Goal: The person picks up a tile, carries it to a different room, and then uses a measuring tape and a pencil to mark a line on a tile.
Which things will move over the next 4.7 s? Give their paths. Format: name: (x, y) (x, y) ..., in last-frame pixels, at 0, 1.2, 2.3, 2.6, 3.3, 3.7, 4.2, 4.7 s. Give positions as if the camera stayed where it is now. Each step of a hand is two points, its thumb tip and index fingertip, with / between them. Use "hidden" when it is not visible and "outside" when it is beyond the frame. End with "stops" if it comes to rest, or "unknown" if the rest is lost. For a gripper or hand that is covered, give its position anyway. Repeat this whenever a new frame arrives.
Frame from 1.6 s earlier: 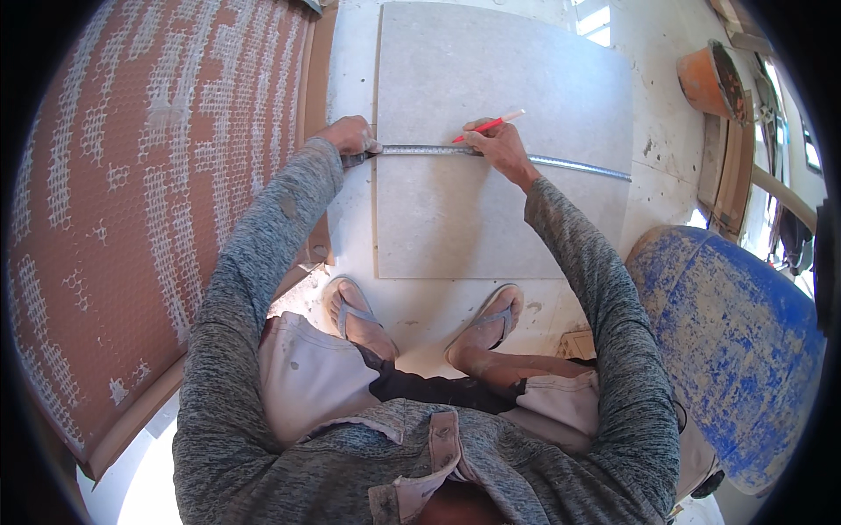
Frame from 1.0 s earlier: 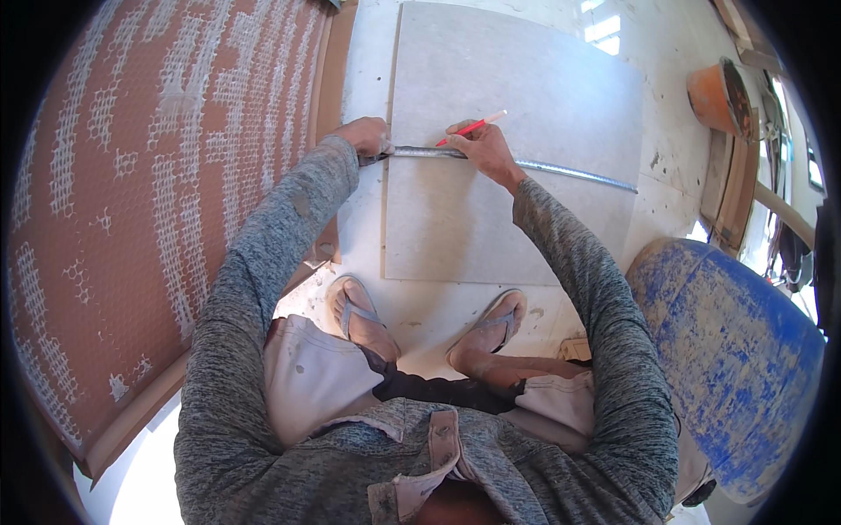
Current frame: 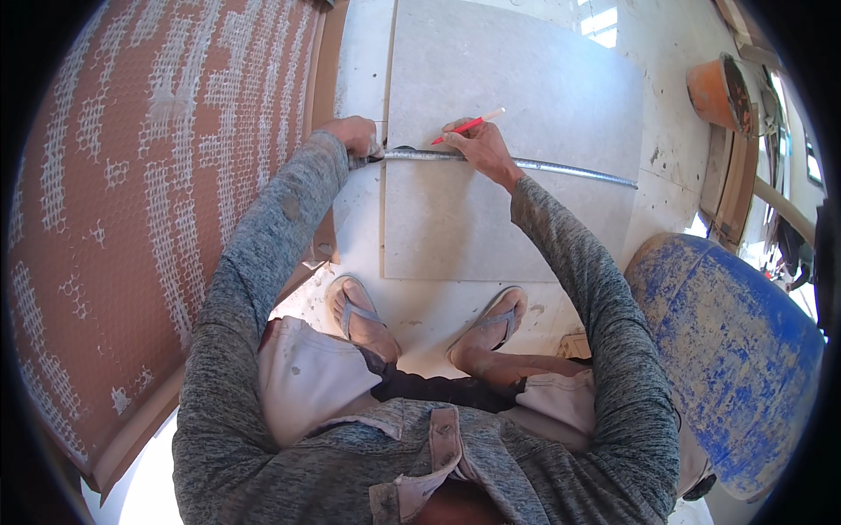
red and white marking pencil: (468, 126) (466, 128) (464, 131) (463, 131) (463, 132) (464, 130) (462, 131) (571, 121)
right hand: (448, 137)/(447, 136) (447, 140)/(446, 138) (444, 143)/(444, 142) (444, 142)/(444, 142) (443, 142)/(444, 142) (444, 141)/(444, 142) (444, 141)/(444, 142) (555, 118)/(546, 119)

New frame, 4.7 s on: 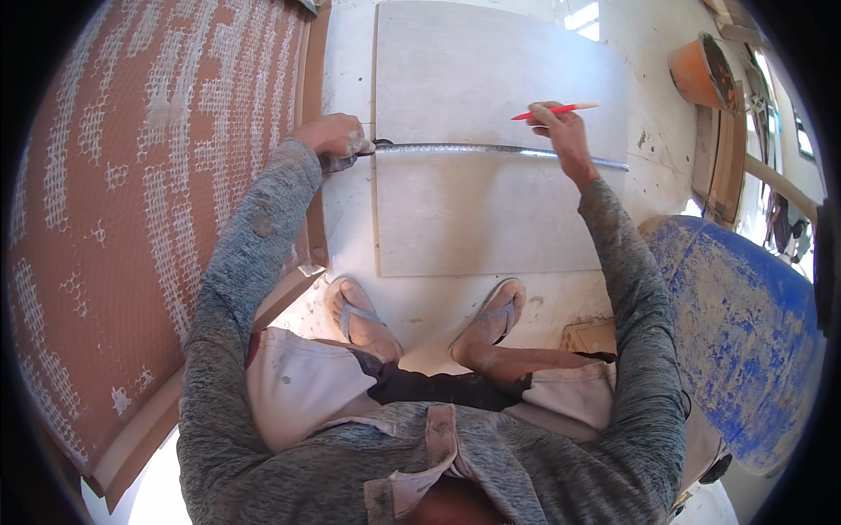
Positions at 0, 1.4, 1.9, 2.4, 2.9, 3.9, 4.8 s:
metal measuring tape: (342, 157) (366, 123) (378, 97) (425, 75) (453, 86) (395, 89) (410, 87)
red and white marking pencil: (555, 110) (576, 238) (550, 270) (552, 281) (559, 282) (438, 261) (421, 262)
left hand: (371, 149)/(351, 151) (396, 129)/(382, 127) (386, 111)/(382, 98) (428, 83)/(426, 72) (454, 93)/(457, 79) (397, 102)/(401, 87) (409, 93)/(412, 79)
right hand: (539, 108)/(531, 110) (569, 232)/(557, 235) (540, 276)/(528, 280) (541, 282)/(530, 287) (546, 285)/(538, 289) (434, 273)/(444, 285) (420, 271)/(427, 280)

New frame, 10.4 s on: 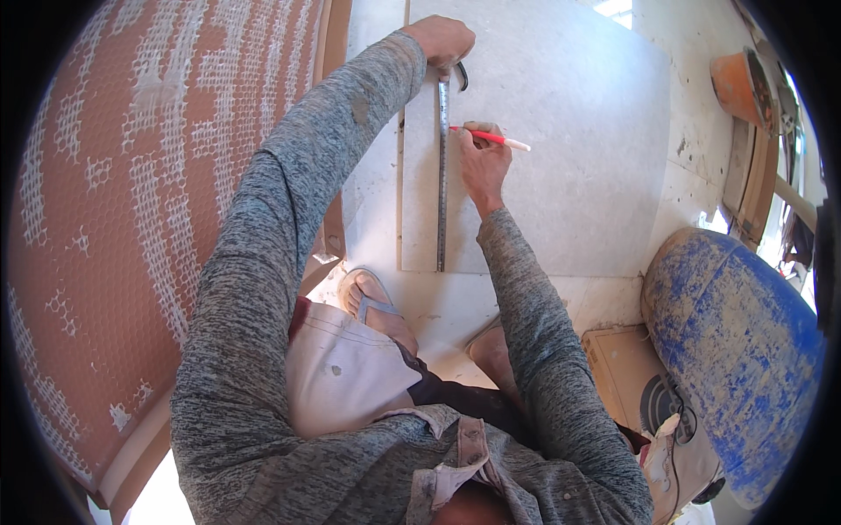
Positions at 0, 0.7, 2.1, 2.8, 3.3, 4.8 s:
metal measuring tape: (443, 66) (442, 67) (411, 66) stops
left hand: (440, 73)/(447, 58) (441, 73)/(446, 59) (414, 79)/(415, 65) stops

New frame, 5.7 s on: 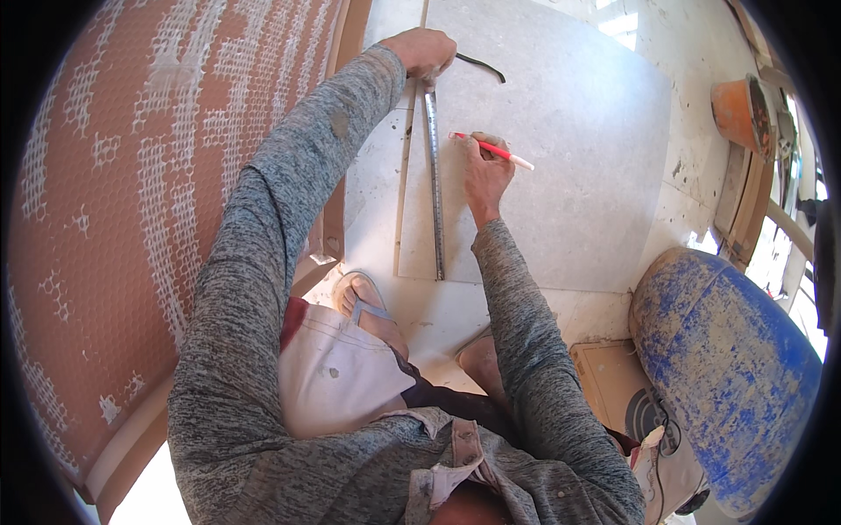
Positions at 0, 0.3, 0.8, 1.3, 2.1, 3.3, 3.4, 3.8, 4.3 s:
metal measuring tape: (427, 76) (427, 76) (427, 76) (427, 76) (407, 92) (401, 182) (438, 222) outside hidden
red and white marking pencil: (494, 150) (494, 150) (495, 151) (491, 151) (489, 147) (615, 153) (674, 201) outside hidden
left hand: (427, 82)/(429, 72) (426, 83)/(428, 72) (427, 84)/(429, 73) (427, 83)/(429, 72) (409, 107)/(411, 92) (447, 197)/(441, 173) (494, 218)/(480, 202) outside unknown
right hand: (470, 140)/(474, 137) (469, 143)/(473, 141) (470, 144)/(472, 142) (465, 143)/(468, 142) (464, 140)/(468, 138) (596, 155)/(586, 178) (655, 199)/(631, 230) outside unknown

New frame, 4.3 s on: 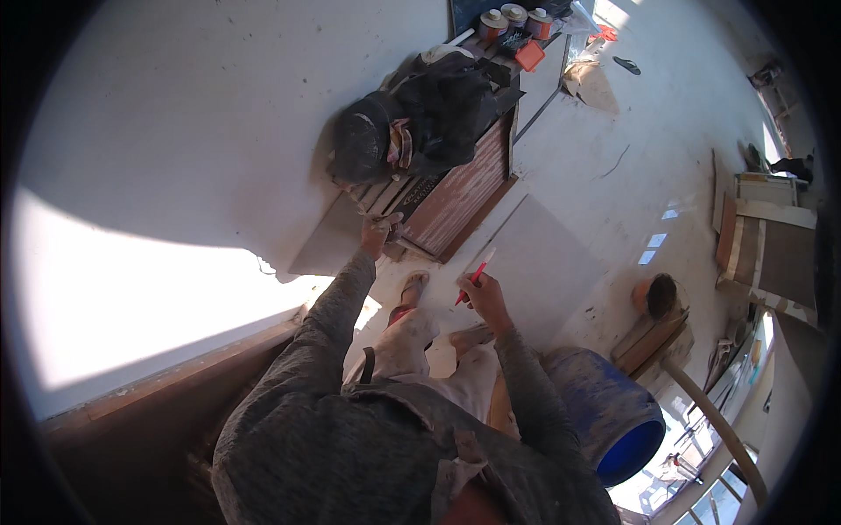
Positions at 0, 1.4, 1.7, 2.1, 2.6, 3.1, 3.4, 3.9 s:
left hand: (397, 216)/(394, 220) (350, 248)/(348, 243) (431, 270)/(427, 277) (484, 288)/(479, 289) (496, 288)/(490, 284) (486, 300)/(479, 296) (467, 271)/(462, 268) (472, 260)/(464, 254)
right hand: (461, 280)/(462, 284) (487, 326)/(490, 326) (525, 388)/(524, 388) (485, 487)/(471, 488) (476, 479)/(467, 475) (494, 396)/(490, 397) (524, 351)/(527, 356) (546, 336)/(554, 342)

